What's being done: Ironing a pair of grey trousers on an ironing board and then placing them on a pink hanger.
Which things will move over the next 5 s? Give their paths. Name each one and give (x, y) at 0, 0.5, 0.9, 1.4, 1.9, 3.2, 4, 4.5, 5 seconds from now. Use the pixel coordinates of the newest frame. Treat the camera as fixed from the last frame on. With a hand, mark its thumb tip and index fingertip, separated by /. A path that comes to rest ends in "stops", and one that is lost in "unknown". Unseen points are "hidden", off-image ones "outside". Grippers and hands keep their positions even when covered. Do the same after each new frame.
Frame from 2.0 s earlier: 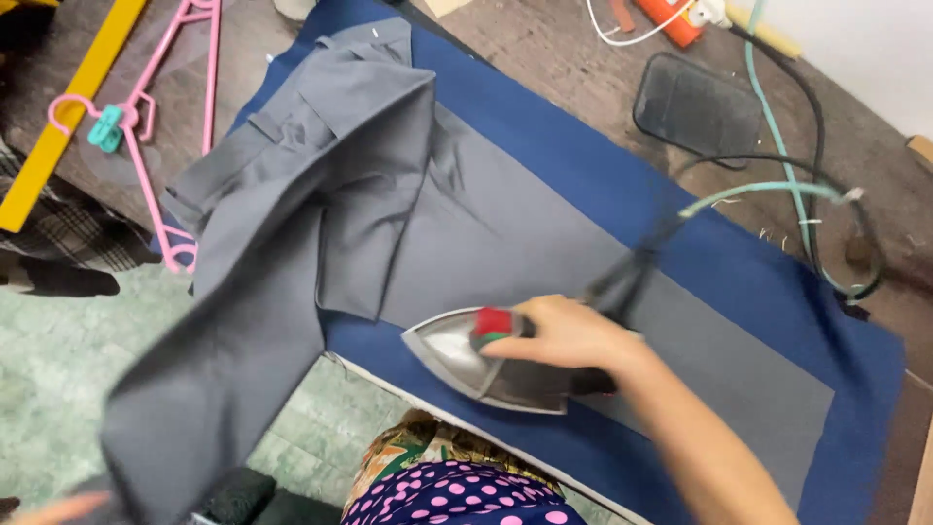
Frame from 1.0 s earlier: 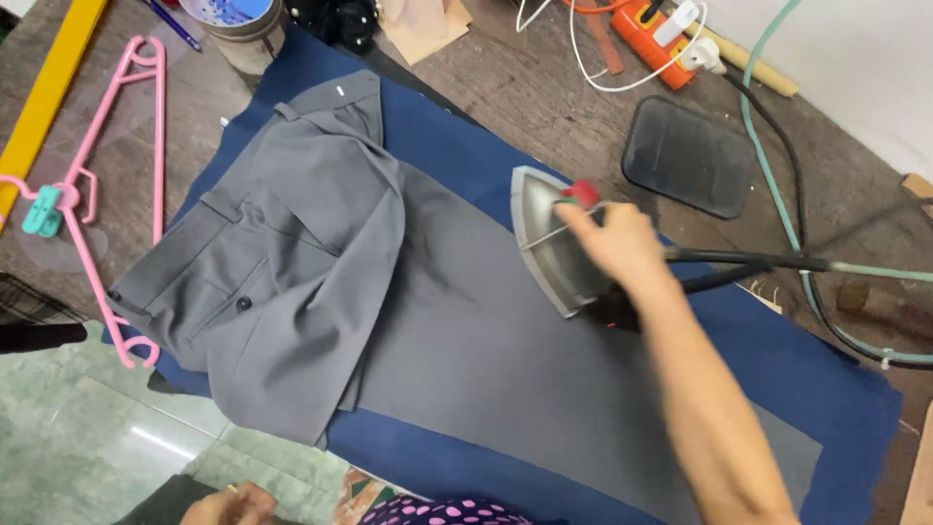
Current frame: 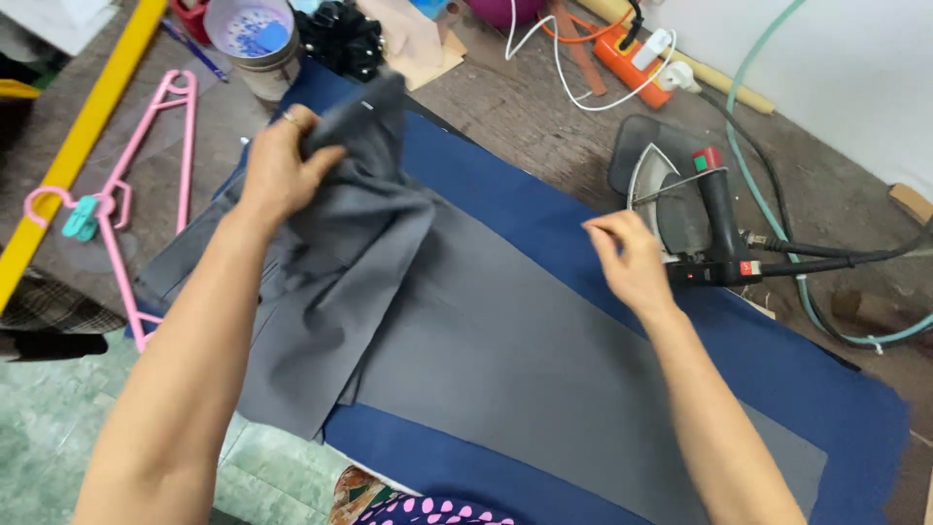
grey trousers: (408, 284) (385, 417) outside outside outside outside outside outside outside
left hand: (341, 151)/(323, 131) (337, 501)/(388, 484) outside outside outside outside outside outside outside
right hand: (592, 229)/(585, 228) (352, 508)/(288, 441) outside outside outside outside outside outside unknown

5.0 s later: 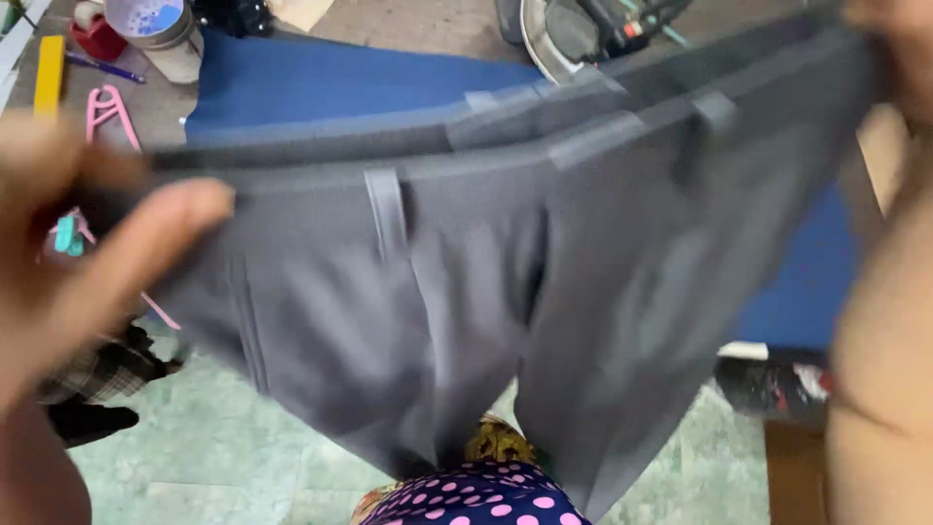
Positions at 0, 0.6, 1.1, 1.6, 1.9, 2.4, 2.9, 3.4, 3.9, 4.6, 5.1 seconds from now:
grey trousers: (503, 277) (458, 210) (458, 193) (458, 193) (458, 193) (458, 193) (458, 193) (458, 193) (458, 193) (458, 193) (460, 210)
left hand: (224, 209)/(128, 222) (345, 102)/(319, 89) (429, 172)/(428, 161) (440, 185)/(440, 175) (449, 191)/(445, 181) (449, 194)/(450, 191) (448, 193)/(444, 187) (437, 152)/(432, 145) (432, 158)/(429, 158) (536, 298)/(530, 300) (458, 118)/(451, 94)

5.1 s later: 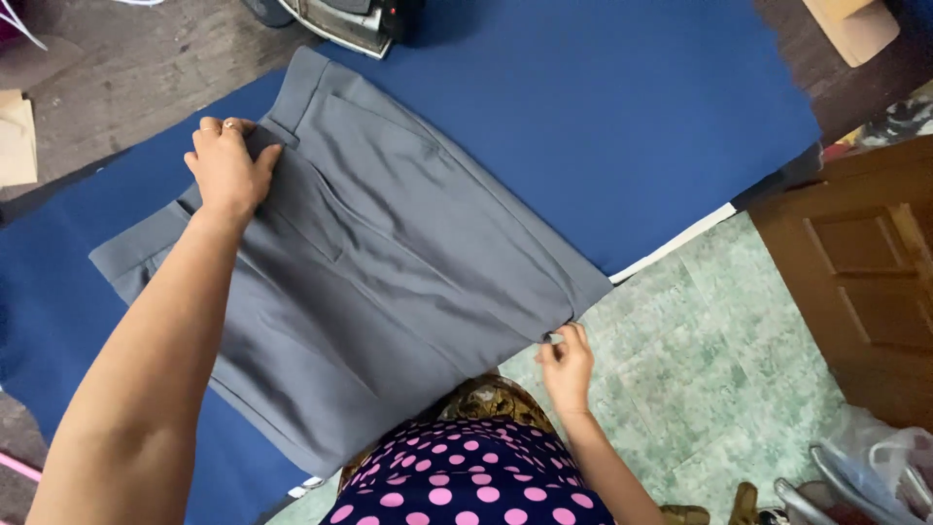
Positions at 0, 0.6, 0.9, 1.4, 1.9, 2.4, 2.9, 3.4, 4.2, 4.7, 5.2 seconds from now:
grey trousers: (350, 270) (349, 272) (353, 271) (343, 257) (349, 265) (356, 264) (349, 262) (358, 268) (331, 256) stops
left hand: (276, 153)/(246, 132) (273, 143)/(252, 141) (311, 152)/(301, 142) (330, 95)/(341, 68) (342, 86)/(349, 77) (336, 75)/(337, 57) (352, 201)/(345, 190) (343, 179)/(331, 170) (411, 195)/(401, 136) (411, 192)/(404, 138) (305, 137)/(288, 83)
right hand: (549, 342)/(551, 333) (587, 336)/(611, 362) (595, 315)/(597, 323) (573, 289)/(585, 279) (587, 287)/(584, 293) (614, 253)/(617, 241) (498, 283)/(508, 276) (525, 301)/(545, 307) (427, 142)/(428, 131) (408, 142)/(413, 113) (391, 211)/(391, 165)

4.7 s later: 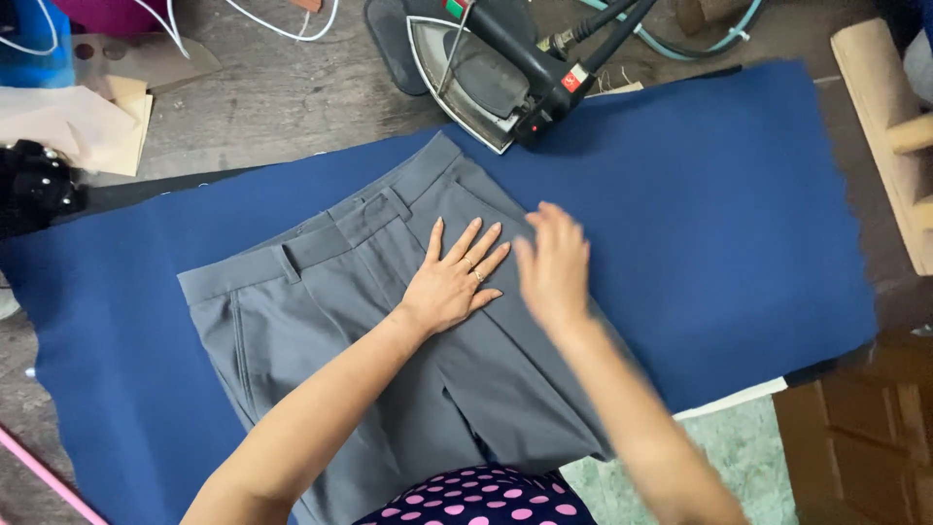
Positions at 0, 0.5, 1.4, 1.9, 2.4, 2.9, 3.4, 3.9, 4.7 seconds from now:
grey trousers: (408, 357) (408, 357) (408, 357) (408, 357) (408, 357) (405, 342) (409, 337) (412, 349) (398, 354)
steam iron with red button: (496, 76) (496, 76) (488, 73) (490, 83) (650, 323) (596, 359) (506, 264) (657, 386) (582, 374)
left hand: (502, 295)/(511, 245) (418, 217)/(423, 169) (434, 238)/(437, 192) (454, 260)/(436, 184) (517, 282)/(535, 264) (424, 183)/(407, 174) (423, 173)/(407, 167) (411, 171)/(393, 175) (422, 186)/(399, 151)
right hand: (513, 248)/(527, 224) (476, 306)/(489, 263) (497, 51)/(509, 25) (454, 24)/(496, 63) (661, 301)/(681, 341) (578, 342)/(609, 371) (471, 246)/(510, 270) (639, 366)/(680, 403) (576, 349)/(600, 381)

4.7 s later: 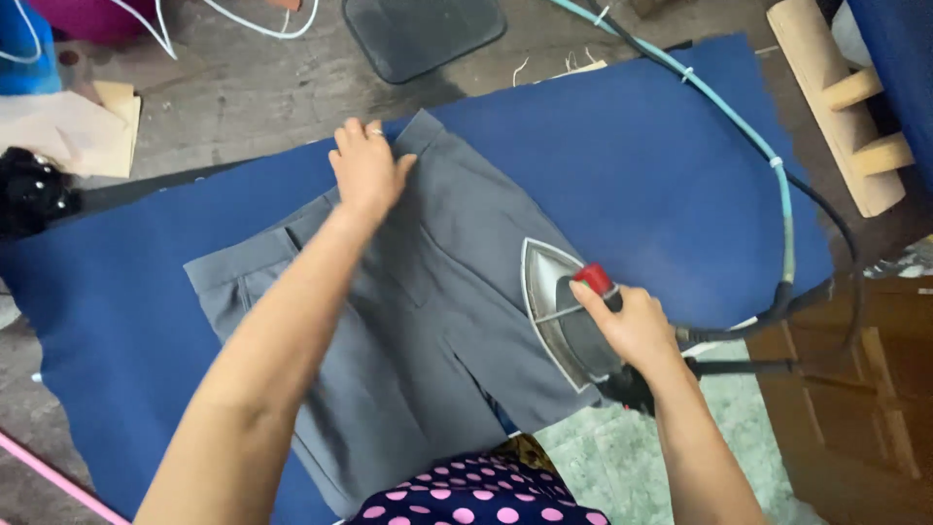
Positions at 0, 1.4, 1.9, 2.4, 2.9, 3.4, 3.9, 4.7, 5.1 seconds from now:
grey trousers: (408, 321) (400, 310) (384, 316) (372, 316) (382, 322) (392, 301) (398, 304) (407, 315) (416, 321)
steam iron with red button: (580, 321) (581, 334) (478, 309) (456, 327) (476, 344) (447, 373) (554, 344) (607, 325) (623, 422)
left hand: (415, 165)/(391, 133) (402, 166)/(389, 158) (394, 163)/(379, 166) (391, 155)/(350, 162) (395, 151)/(350, 157) (399, 152)/(365, 160) (421, 133)/(395, 144) (407, 122)/(376, 137) (374, 182)/(348, 187)
right hand: (574, 292)/(597, 322) (577, 317)/(610, 355) (477, 287)/(512, 315) (454, 306)/(498, 324) (476, 321)/(519, 354) (408, 378)/(464, 384) (558, 298)/(581, 351) (599, 274)/(636, 325) (639, 378)/(667, 431)

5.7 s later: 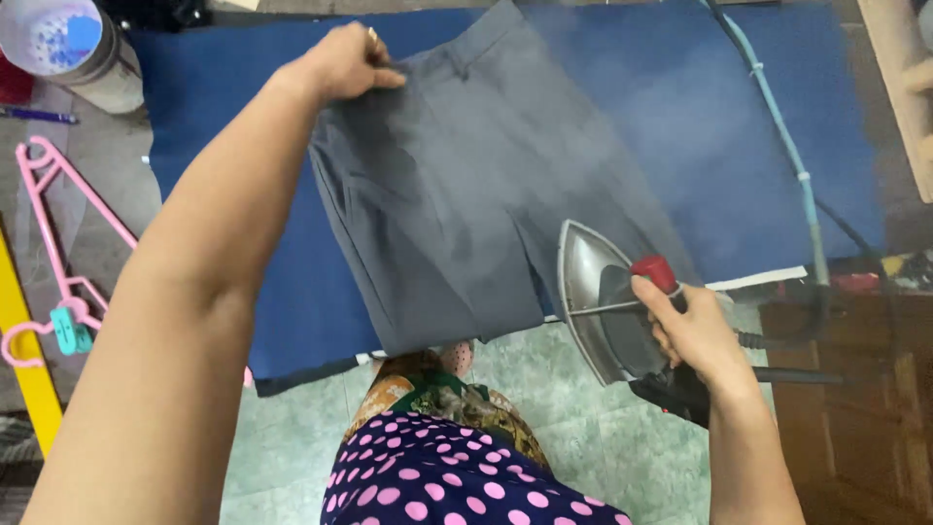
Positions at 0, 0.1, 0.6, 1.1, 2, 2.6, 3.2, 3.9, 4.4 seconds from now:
grey trousers: (481, 197) (479, 189) (462, 154) (468, 167) (477, 184) (473, 191) (463, 212) (544, 147) (591, 182)
steam iron with red button: (627, 314) (594, 317) (385, 196) (507, 353) (354, 318) (423, 375) (743, 189) outside (737, 9)
left hand: (409, 74)/(385, 76) (395, 66)/(375, 71) (394, 33)/(384, 38) (355, 308)/(381, 285) (371, 50)/(352, 56) (356, 71)/(337, 79) (483, 38)/(460, 20) outside (644, 20)/(617, 63)
right hand: (634, 279)/(659, 324) (611, 283)/(635, 327) (447, 194)/(483, 235) (535, 332)/(557, 381) (372, 317)/(392, 354) (453, 342)/(468, 392) (746, 182)/(764, 225) (557, 1)/(580, 24) (672, 40)/(674, 24)

